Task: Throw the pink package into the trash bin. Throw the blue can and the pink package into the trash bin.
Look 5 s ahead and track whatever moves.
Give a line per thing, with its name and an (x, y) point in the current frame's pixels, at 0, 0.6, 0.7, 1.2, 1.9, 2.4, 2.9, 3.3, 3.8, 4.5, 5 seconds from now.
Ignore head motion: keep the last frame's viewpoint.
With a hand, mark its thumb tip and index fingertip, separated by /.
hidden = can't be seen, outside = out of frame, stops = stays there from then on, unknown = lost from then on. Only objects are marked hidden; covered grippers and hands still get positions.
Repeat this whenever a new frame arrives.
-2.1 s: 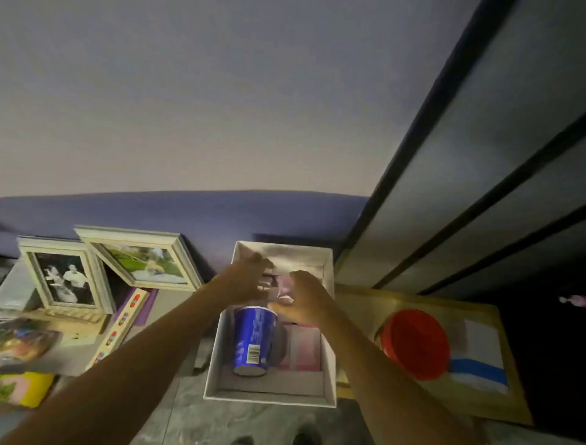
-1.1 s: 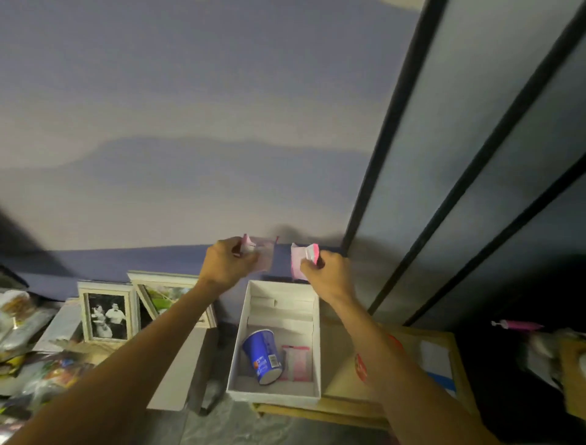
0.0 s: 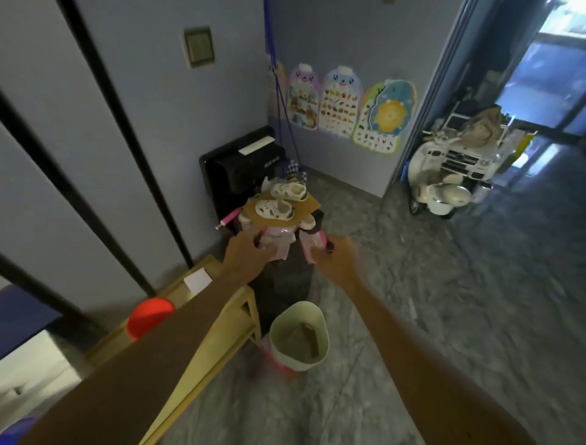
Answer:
pale pink package: (278, 242) (299, 301) (297, 315) (289, 331) (288, 322) hidden hidden hidden hidden hidden hidden
pink and white package: (312, 244) (316, 308) (313, 321) (300, 337) (302, 321) hidden hidden hidden hidden hidden hidden
flat pink package: (85, 406) (85, 406) (85, 406) (85, 406) (85, 406) (85, 406) (85, 406) (85, 406) (85, 406) (76, 412) outside
blue cup-shaped can: (16, 433) (16, 433) (16, 433) (16, 433) (16, 433) (16, 433) (16, 433) (16, 433) (16, 433) (23, 430) outside
left hand: (274, 243)/(267, 237) (298, 300)/(294, 300) (295, 312)/(294, 313) (295, 325)/(289, 321) (290, 207)/(269, 179) (126, 203)/(91, 170) outside outside (61, 427)/(14, 417) (50, 425)/outside outside
right hand: (316, 248)/(320, 258) (315, 305)/(318, 319) (312, 318)/(314, 329) (302, 330)/(310, 325) (314, 212)/(341, 187) (180, 183)/(210, 138) outside outside/(2, 352) (80, 430)/(67, 405) (86, 411)/(79, 406) outside

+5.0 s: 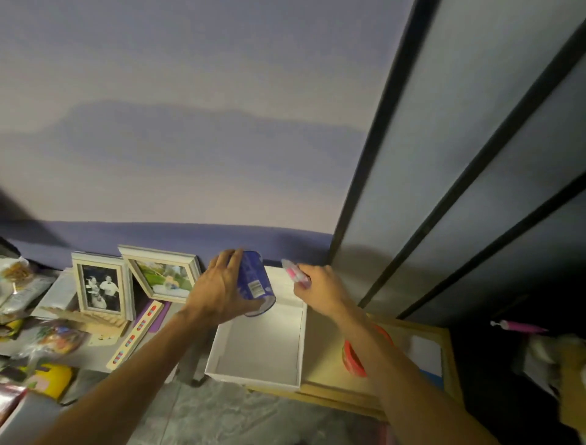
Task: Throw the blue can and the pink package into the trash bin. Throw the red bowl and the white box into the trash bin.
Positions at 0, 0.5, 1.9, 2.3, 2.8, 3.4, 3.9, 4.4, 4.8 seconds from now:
flat pink package: (295, 273) (401, 289) outside outside outside stops
blue cup-shaped can: (254, 283) (341, 277) outside outside outside stops
small white box with blue stripe: (427, 362) (427, 362) (427, 362) (427, 362) (427, 362) (427, 362) (427, 362) (427, 362) (415, 356)
left hand: (267, 301)/(243, 247) (353, 319)/(339, 236) outside outside outside outside (474, 378)/(419, 306) (414, 379)/(368, 313) (394, 382)/(355, 319)
right hand: (294, 282)/(297, 276) (394, 305)/(401, 298) outside outside outside outside (522, 408)/(555, 372) (423, 363)/(448, 342) (394, 366)/(425, 338)

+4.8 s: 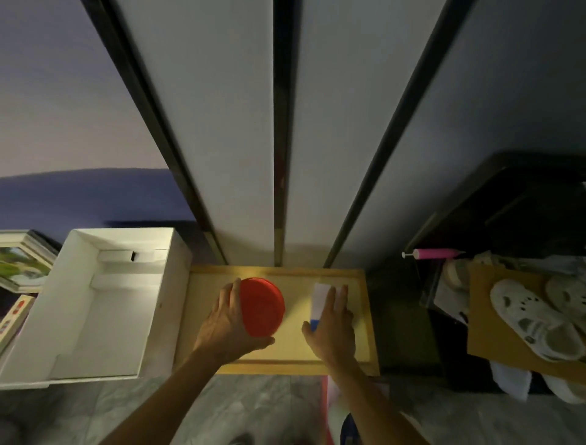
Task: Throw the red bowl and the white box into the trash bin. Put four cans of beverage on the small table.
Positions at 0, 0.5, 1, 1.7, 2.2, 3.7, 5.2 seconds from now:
red bowl: (258, 307) (274, 280) (393, 362) (387, 441) outside hidden hidden
small white box with blue stripe: (321, 306) (349, 293) (478, 434) outside outside hidden hidden
left hand: (279, 344)/(238, 275) (298, 333)/(260, 244) outside/(398, 314) outside/(396, 412) outside/(402, 425) unknown
right hand: (298, 321)/(333, 284) (321, 309)/(361, 266) (431, 425)/(527, 413) outside outside unknown

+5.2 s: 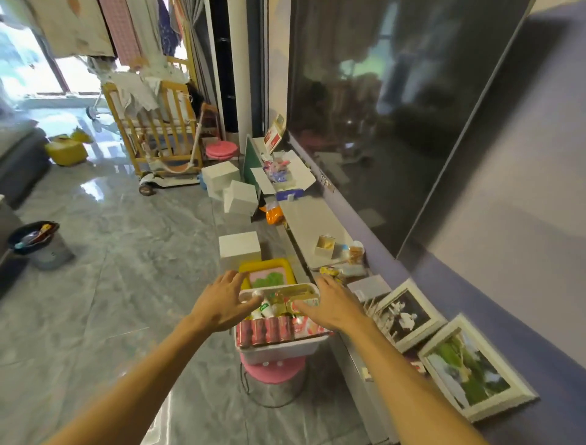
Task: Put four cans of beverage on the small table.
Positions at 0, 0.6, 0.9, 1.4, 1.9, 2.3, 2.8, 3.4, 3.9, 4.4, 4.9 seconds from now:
four-pack of red cans: (271, 330) (271, 330) (268, 333) (277, 310) (312, 243) (363, 255) outside hidden outside outside outside
left hand: (265, 294)/(249, 270) (261, 343)/(252, 312) (248, 349)/(249, 322) (259, 318)/(261, 294) (285, 229)/(288, 231) (333, 248)/(341, 233) outside unknown
right hand: (294, 300)/(314, 277) (277, 338)/(286, 309) (280, 343)/(283, 315) (297, 321)/(295, 294) (332, 257)/(339, 242) (391, 278)/(410, 266) outside unknown

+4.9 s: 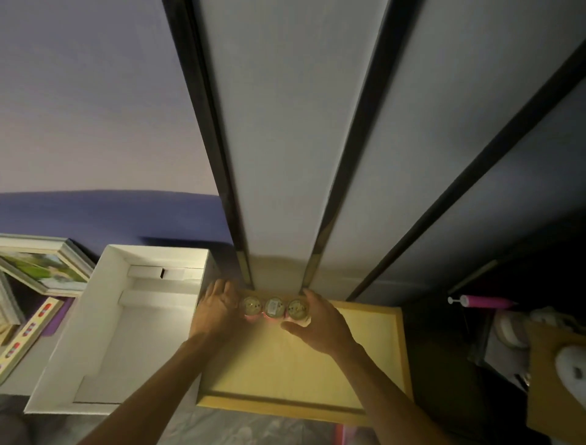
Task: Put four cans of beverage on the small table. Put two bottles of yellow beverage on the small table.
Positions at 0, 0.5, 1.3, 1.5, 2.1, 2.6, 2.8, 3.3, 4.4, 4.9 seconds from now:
left hand: (243, 308)/(235, 287) (174, 241)/(155, 171) unknown
right hand: (282, 321)/(305, 288) (306, 260)/(375, 192) unknown

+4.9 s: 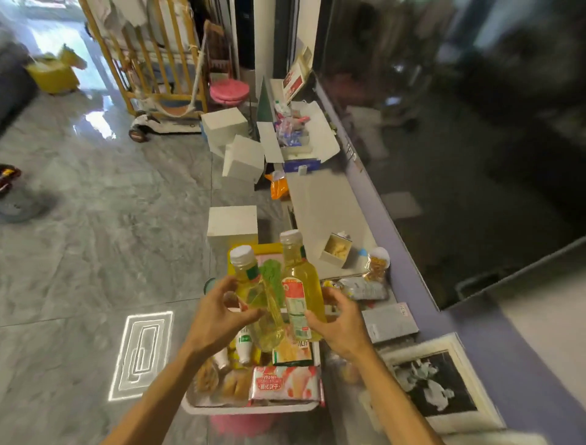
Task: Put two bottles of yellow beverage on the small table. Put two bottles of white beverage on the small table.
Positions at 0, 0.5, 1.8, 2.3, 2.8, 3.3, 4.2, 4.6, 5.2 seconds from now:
yellow beverage bottle with white cap: (258, 301) outside hidden hidden hidden hidden hidden hidden hidden
yellow beverage bottle with white cap: (300, 289) outside hidden hidden hidden hidden hidden hidden hidden
left hand: (265, 312)/(252, 283) outside/(468, 410) unknown
right hand: (304, 312)/(315, 292) outside unknown

